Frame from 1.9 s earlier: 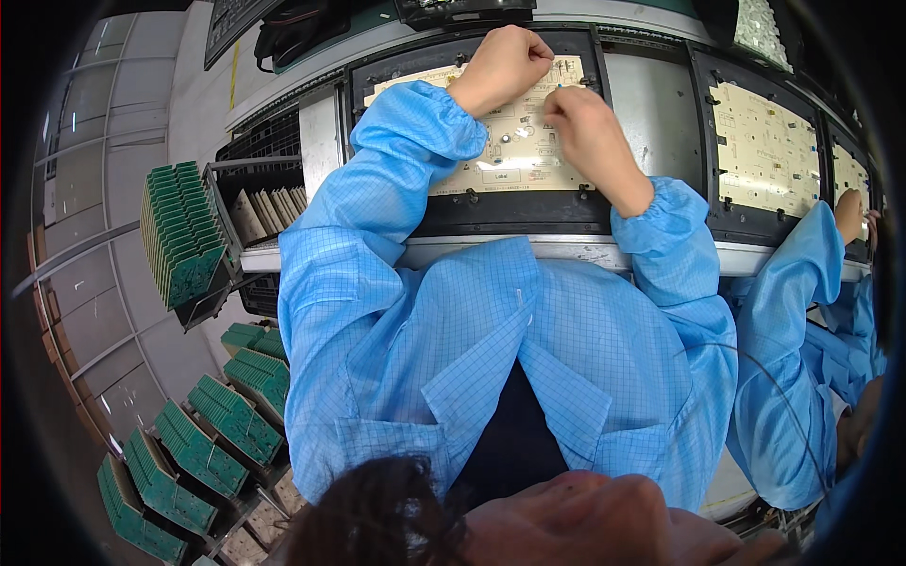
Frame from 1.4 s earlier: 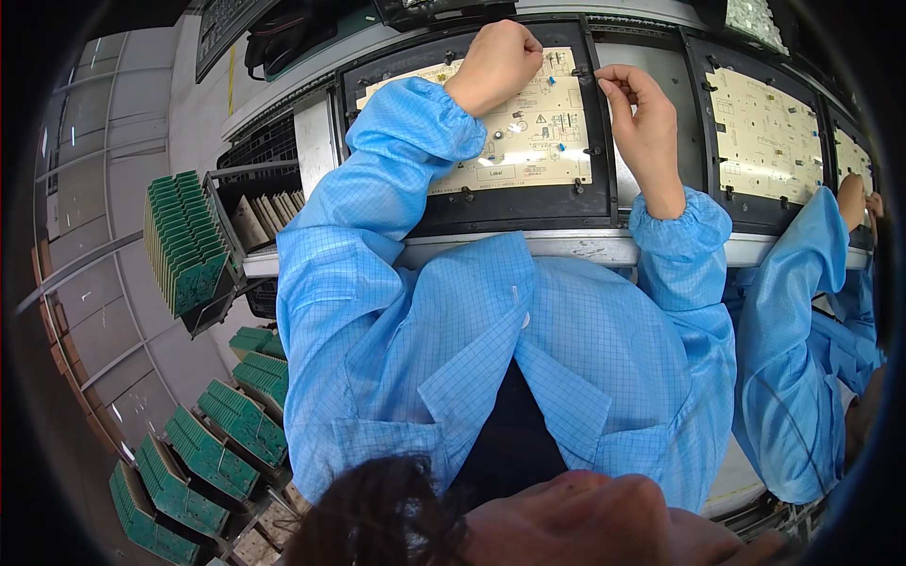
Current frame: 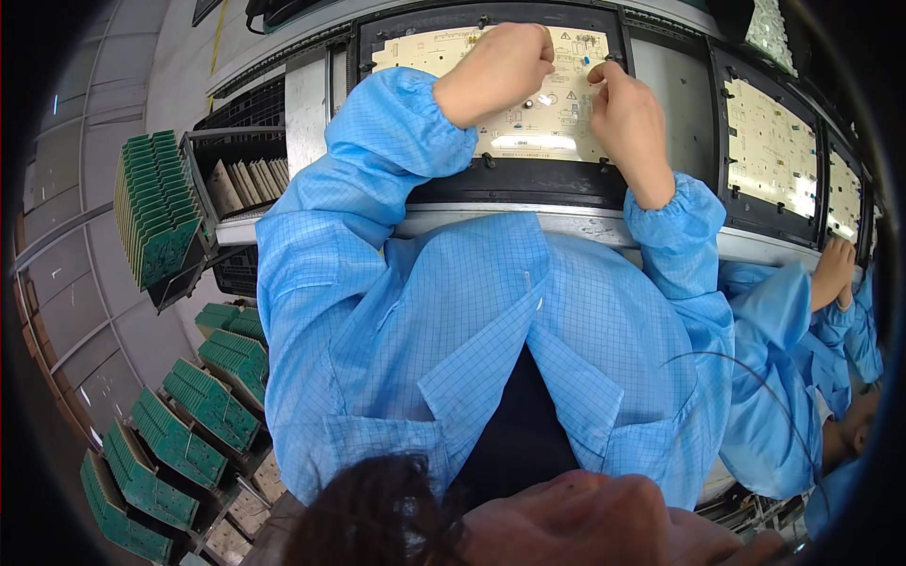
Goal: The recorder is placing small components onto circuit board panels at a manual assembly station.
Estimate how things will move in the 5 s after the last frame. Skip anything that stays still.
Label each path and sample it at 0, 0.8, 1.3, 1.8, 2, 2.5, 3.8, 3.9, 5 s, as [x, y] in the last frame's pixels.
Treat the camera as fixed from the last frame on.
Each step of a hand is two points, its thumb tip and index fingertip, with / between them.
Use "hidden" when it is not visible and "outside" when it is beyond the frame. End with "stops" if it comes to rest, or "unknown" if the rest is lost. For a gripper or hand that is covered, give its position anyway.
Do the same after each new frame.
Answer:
left hand: [549, 68]/[542, 62] [582, 97]/[583, 91] [589, 98]/[587, 91] [549, 104]/[545, 96] [545, 101]/[546, 96] [569, 90]/[566, 87] [413, 93]/[422, 64] [361, 129]/[367, 105] [450, 127]/[434, 81]
right hand: [602, 99]/[599, 83] [645, 86]/[644, 87] [625, 93]/[622, 86] [613, 99]/[618, 88] [612, 96]/[618, 86] [622, 89]/[624, 77] [683, 99]/[684, 89] [682, 122]/[683, 112] [613, 191]/[593, 166]

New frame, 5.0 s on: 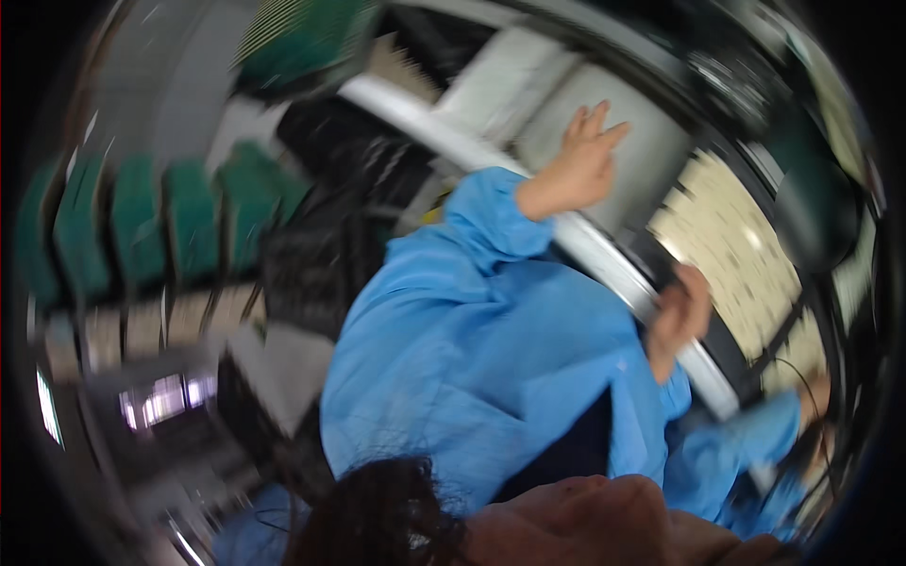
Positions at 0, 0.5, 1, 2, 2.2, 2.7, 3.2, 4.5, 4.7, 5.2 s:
black board carrier tray: [319, 262] [307, 291] [292, 286] [545, 110] [558, 95] [570, 96] [595, 107] [650, 128] stops
left hand: [607, 164]/[622, 126] [305, 325]/[308, 335] [274, 323]/[275, 320] [354, 43]/[418, 81] [403, 38]/[436, 73] [442, 46]/[440, 68] [453, 61]/[445, 67] [379, 9]/[348, 4] [428, 19]/[405, 7] [543, 65]/[535, 54]
right hand: [678, 294]/[680, 267] [670, 275]/[661, 260] [641, 276]/[627, 268] [621, 191]/[641, 154] [621, 179]/[647, 153] [624, 175]/[653, 156] [639, 190]/[649, 143] [594, 127]/[598, 104] [591, 129]/[594, 110] [581, 128]/[578, 113]

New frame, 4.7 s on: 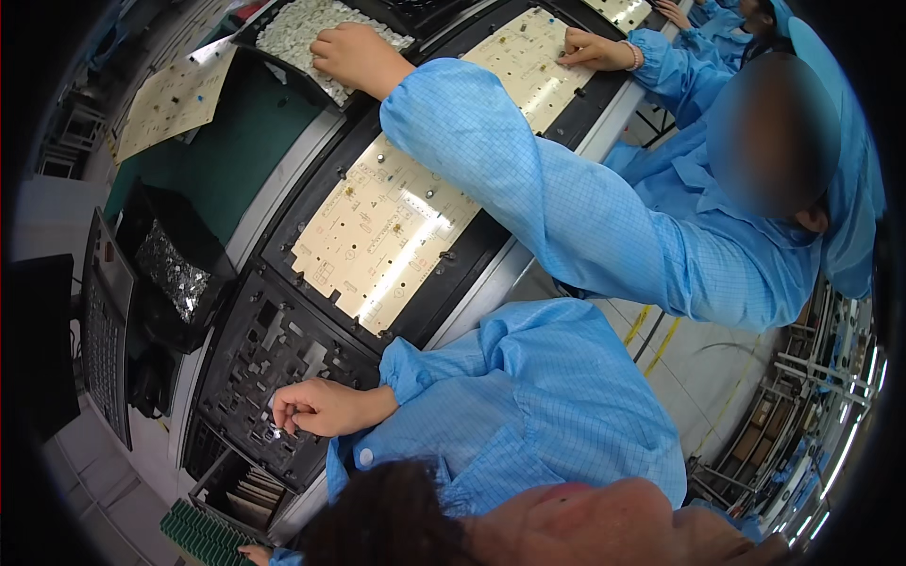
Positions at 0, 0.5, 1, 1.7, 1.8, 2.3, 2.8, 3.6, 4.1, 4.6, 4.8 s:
cream circuit board panel: hidden hidden [269, 565] [255, 539] [262, 556] [214, 563] [266, 347] [306, 308] [319, 311] [322, 318] [323, 319]
left hand: [220, 452]/[212, 465] [243, 341]/[234, 344] [255, 521]/[253, 549] [255, 553]/[265, 565] [253, 551]/[257, 558] outside [229, 450]/[201, 435] [232, 384]/[212, 369] [253, 382]/[230, 368] [323, 390]/[300, 368] [358, 390]/[334, 372]
right hand: [298, 417]/[282, 420] [299, 423]/[289, 429] [348, 333]/[341, 335] [345, 323]/[340, 324] [347, 333]/[341, 333] [328, 364]/[303, 358] [292, 300]/[254, 215] [345, 216]/[293, 181] [360, 213]/[310, 188] [428, 253]/[390, 256] [425, 258]/[402, 241]

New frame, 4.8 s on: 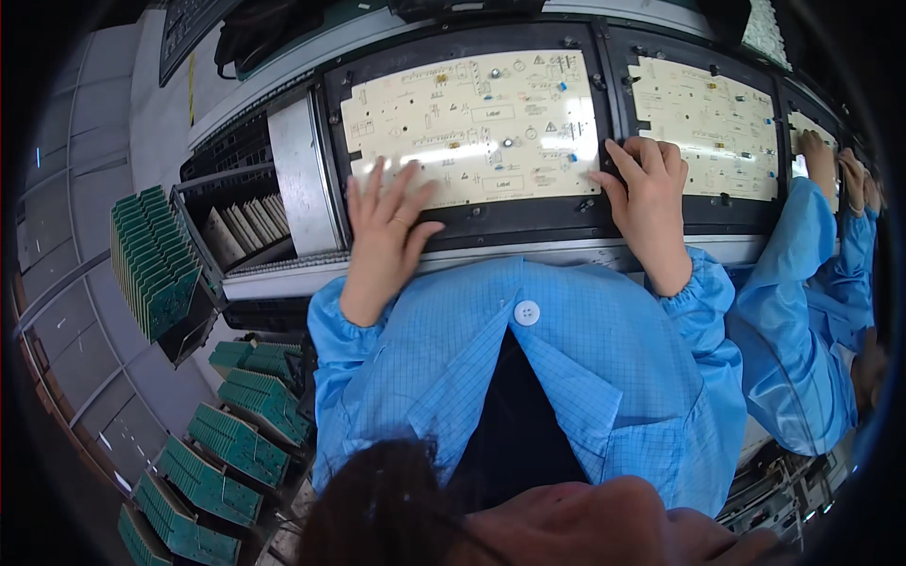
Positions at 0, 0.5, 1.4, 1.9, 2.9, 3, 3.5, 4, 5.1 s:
left hand: [433, 220]/[430, 185] [456, 217]/[462, 206] [364, 226]/[365, 217] [367, 190]/[350, 174] [353, 120]/[352, 107] [355, 121]/[350, 104] [367, 82]/[370, 74] [395, 106]/[386, 77] [352, 92]/[360, 62]
right hand: [610, 175]/[611, 143] [610, 167]/[600, 157] [527, 198]/[511, 185] [516, 201]/[492, 174] [516, 195]/[492, 173] [513, 197]/[491, 174] [521, 204]/[500, 178] [607, 84]/[598, 70] outside

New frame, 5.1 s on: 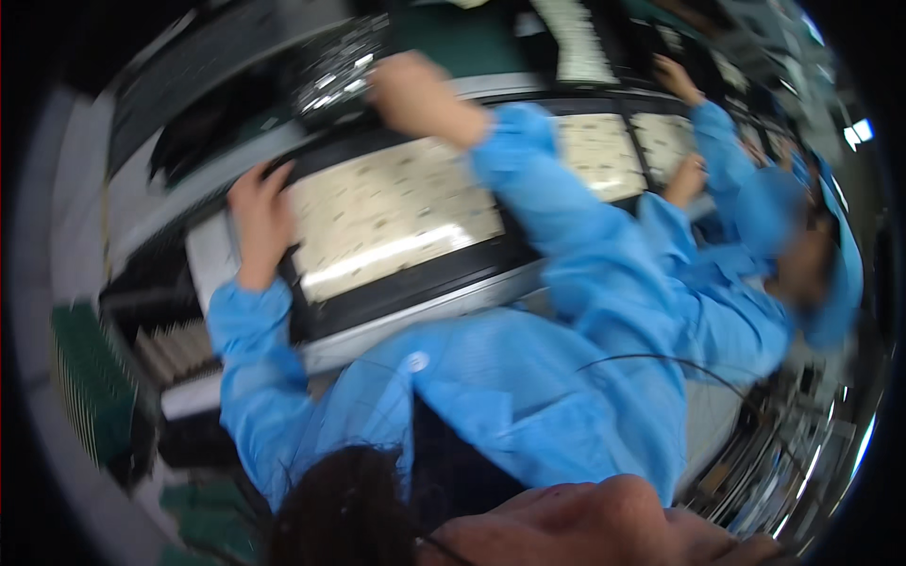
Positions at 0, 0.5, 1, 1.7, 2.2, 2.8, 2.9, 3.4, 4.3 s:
bunch of small silver metal terminals: hidden hidden [339, 59] [381, 170] [381, 208] stops
left hand: [281, 194]/[288, 166] [265, 201]/[251, 187] [264, 199]/[253, 188] [259, 203]/[262, 205] [262, 208]/[263, 207] [356, 194]/[352, 184] [365, 194]/[360, 187] [387, 165]/[384, 160] [396, 155]/[390, 155]
right hand: [383, 96]/[381, 92] [331, 92]/[332, 90] [336, 77]/[330, 74] [391, 184]/[389, 182] [430, 170]/[431, 168] [482, 183]/[487, 185] [479, 179]/[482, 181] [474, 194]/[476, 195] [481, 194]/[484, 193]

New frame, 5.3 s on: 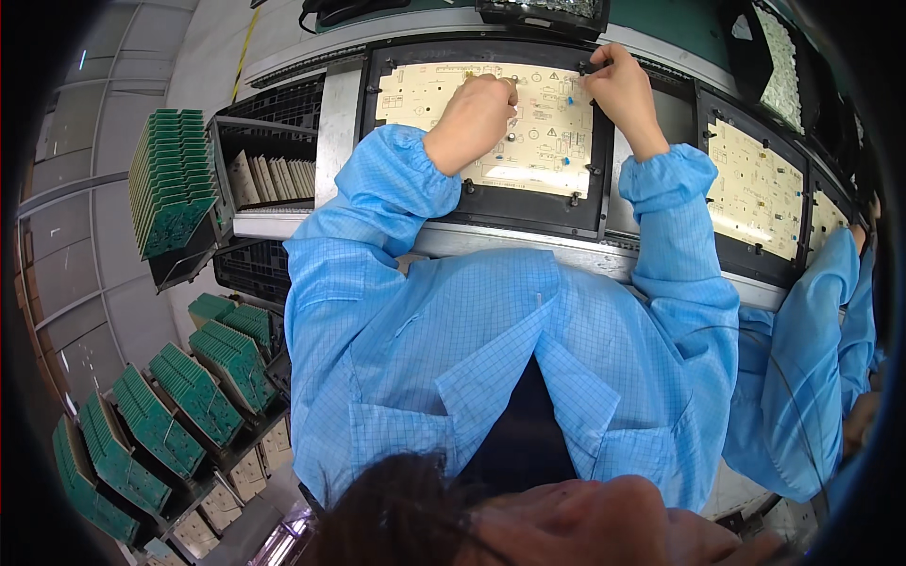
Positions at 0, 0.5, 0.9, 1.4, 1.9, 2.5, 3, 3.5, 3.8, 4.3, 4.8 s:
left hand: [512, 110]/[509, 102] [501, 93]/[506, 86] [483, 78]/[487, 75] [481, 77]/[483, 70] [561, 73]/[562, 70] [565, 80]/[563, 76] [542, 74]/[542, 58] [518, 119]/[514, 111] [525, 111]/[518, 105] [501, 90]/[498, 88] [481, 113]/[483, 108]
right hand: [585, 76]/[597, 61] [590, 78]/[605, 58] [591, 73]/[604, 55] [555, 99]/[552, 84] [577, 102]/[575, 95] [637, 94]/[634, 87] [605, 79]/[616, 65] [600, 77]/[612, 62] [599, 77]/[604, 61] [545, 6]/[546, 4] outside

